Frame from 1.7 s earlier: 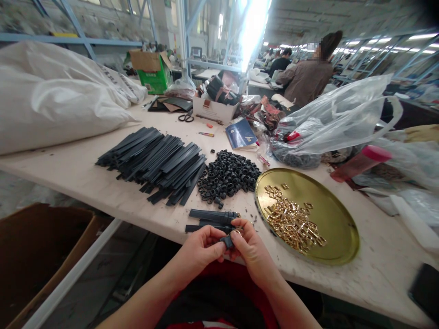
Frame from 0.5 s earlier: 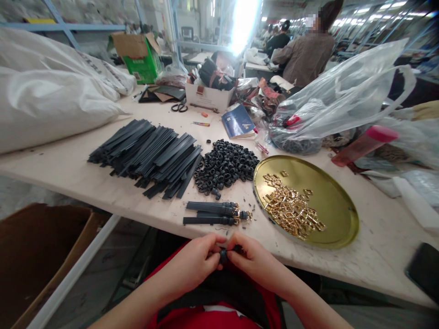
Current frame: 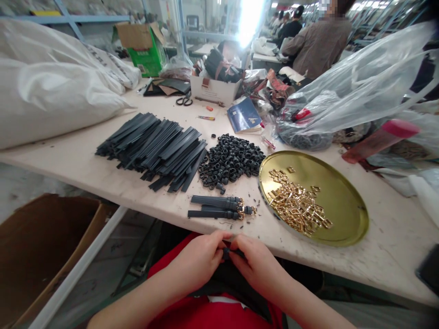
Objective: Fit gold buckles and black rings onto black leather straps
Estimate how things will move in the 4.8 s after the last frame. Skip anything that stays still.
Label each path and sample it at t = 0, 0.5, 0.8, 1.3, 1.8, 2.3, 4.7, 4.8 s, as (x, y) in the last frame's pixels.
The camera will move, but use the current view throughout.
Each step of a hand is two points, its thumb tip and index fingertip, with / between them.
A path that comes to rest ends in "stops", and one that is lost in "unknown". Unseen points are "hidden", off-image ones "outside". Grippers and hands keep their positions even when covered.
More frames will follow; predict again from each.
black leather strap with gold buckle: (226, 253) (226, 267) (225, 260) (224, 256) (221, 256) (227, 261) hidden hidden
left hand: (221, 251)/(235, 240) (222, 266)/(239, 245) (220, 258)/(235, 238) (223, 261)/(226, 256) (224, 262)/(226, 256) (227, 265)/(228, 263) (175, 146)/(172, 145) (173, 147)/(171, 145)
right hand: (233, 253)/(231, 255) (230, 266)/(235, 264) (231, 258)/(232, 258) (229, 254)/(229, 255) (228, 256)/(228, 257) (233, 256)/(226, 250) unknown

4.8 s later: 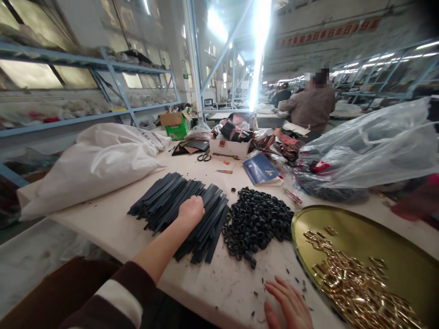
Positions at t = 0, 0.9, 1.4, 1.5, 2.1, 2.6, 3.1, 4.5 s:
black leather strap: hidden (238, 309) (229, 317) (244, 288) (279, 316) (271, 286) (264, 285) (272, 315)
black ring: hidden hidden (260, 265) (258, 278) (277, 320) hidden hidden hidden
gold buckle: hidden hidden hidden hidden hidden hidden (300, 248) (278, 323)
left hand: (202, 208)/(199, 205) (247, 280)/(242, 287) (243, 290)/(243, 292) (248, 288)/(249, 295) (277, 323)/(275, 301) (271, 289)/(274, 297) (276, 282)/(273, 292) (280, 320)/(274, 328)

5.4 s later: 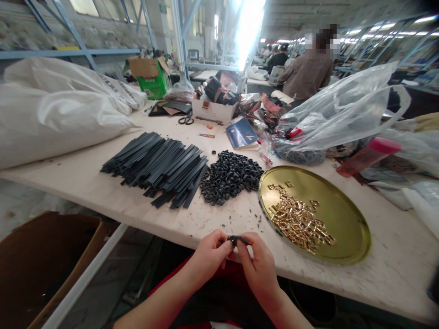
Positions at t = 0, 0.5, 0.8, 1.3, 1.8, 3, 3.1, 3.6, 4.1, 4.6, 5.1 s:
black leather strap: (233, 240) (224, 226) (211, 217) (213, 214) (215, 225) (198, 218) (202, 219) (212, 224) (225, 229) (227, 235) (227, 245)
gold buckle: (231, 240) (220, 226) hidden hidden hidden hidden hidden hidden (221, 229) (224, 235) (234, 244)
black ring: hidden hidden hidden (232, 220) (236, 221) (215, 213) (218, 216) (222, 217) (229, 226) (229, 236) hidden
left hand: (235, 242)/(231, 248) (228, 230)/(225, 226) (213, 217)/(215, 221) (215, 213)/(216, 218) (217, 224)/(217, 230) (202, 217)/(204, 222) (204, 218)/(206, 224) (215, 225)/(215, 232) (226, 233)/(227, 232) (223, 235)/(220, 228) (230, 245)/(225, 245)
right hand: (239, 240)/(237, 242) (234, 217)/(229, 228) (222, 203)/(220, 202) (236, 210)/(232, 209) (234, 223)/(231, 217) (216, 216)/(211, 215) (218, 219)/(214, 217) (225, 217)/(227, 219) (231, 226)/(228, 222) (243, 224)/(233, 232) (236, 242)/(235, 249)

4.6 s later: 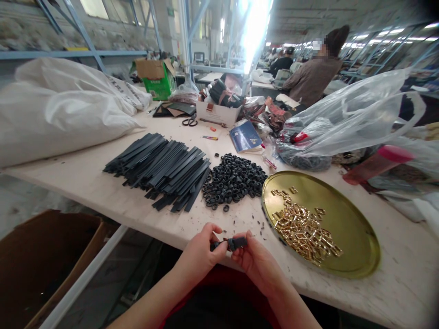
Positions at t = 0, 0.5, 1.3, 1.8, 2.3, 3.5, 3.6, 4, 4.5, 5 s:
black leather strap: (230, 244) (229, 254) (235, 257) (236, 257) (223, 234) (227, 231) stops
gold buckle: (226, 243) (236, 252) hidden hidden hidden (252, 231) stops
black leather strap: hidden hidden hidden hidden hidden (221, 247) (215, 245) (207, 246) (229, 229) (232, 244)
black ring: (226, 207) (226, 207) (226, 207) (226, 207) (226, 207) (226, 207) (226, 207) (228, 210) (239, 221) (240, 234)
left hand: (224, 243)/(222, 235) (232, 254)/(227, 253) (236, 264)/(237, 258) (236, 262)/(234, 275) (192, 187)/(192, 187) (216, 220)/(214, 225) (213, 219)/(211, 224) (208, 225)/(209, 226) (230, 229)/(226, 244) (236, 250)/(241, 241)
right hand: (246, 232)/(236, 239) (238, 252)/(237, 258) (240, 259)/(237, 259) (241, 255)/(238, 256) (240, 229)/(239, 228) (218, 234)/(214, 249) (223, 221)/(219, 229) (227, 211)/(226, 211) (241, 220)/(237, 218) (237, 238)/(238, 228)

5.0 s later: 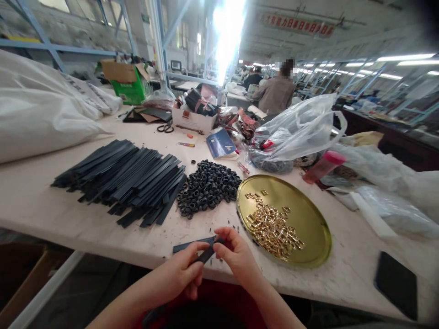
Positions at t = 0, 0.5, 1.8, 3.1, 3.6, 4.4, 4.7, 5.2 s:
black leather strap: (205, 256) (205, 240) (193, 243) (201, 245) stops
gold buckle: hidden hidden (203, 249) (209, 246) (208, 257) (210, 253) (212, 254) (210, 250)
left hand: (208, 262)/(214, 251) (206, 240)/(207, 250) (201, 246)/(199, 256) (207, 247)/(209, 254) (206, 255)/(207, 266) (208, 253)/(209, 263) (209, 255)/(210, 262) (207, 250)/(207, 258)
right hand: (210, 248)/(211, 237) (251, 215)/(251, 222) (208, 257)/(205, 262) (214, 246)/(212, 251) (208, 264)/(211, 269) (215, 256)/(212, 260) (214, 256)/(213, 259) (214, 248)/(212, 254)

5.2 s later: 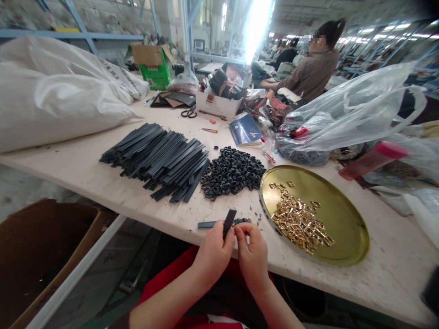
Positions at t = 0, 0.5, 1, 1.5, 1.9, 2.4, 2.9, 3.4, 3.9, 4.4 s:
black leather strap: (227, 226) (223, 226) (222, 225) (232, 232) (233, 235) (234, 230) (236, 235) (227, 224) (219, 207) (216, 208)
gold buckle: (235, 228) (232, 233) (235, 228) (238, 230) (240, 227) (234, 231) (236, 242) hidden hidden hidden
left hand: (232, 228)/(232, 235) (231, 228)/(233, 234) (228, 225)/(231, 234) (232, 236)/(233, 246) (234, 237)/(239, 245) (236, 236)/(234, 242) (236, 240)/(232, 245) (232, 229)/(229, 227) (222, 208)/(222, 214) (218, 209)/(219, 214)
right hand: (239, 228)/(236, 232) (235, 232)/(236, 237) (236, 230)/(236, 225) (241, 225)/(235, 225) (242, 226)/(238, 222) (238, 230)/(237, 233) (239, 236)/(238, 238) (238, 220)/(233, 227) (234, 194)/(234, 196) (233, 197)/(232, 195)

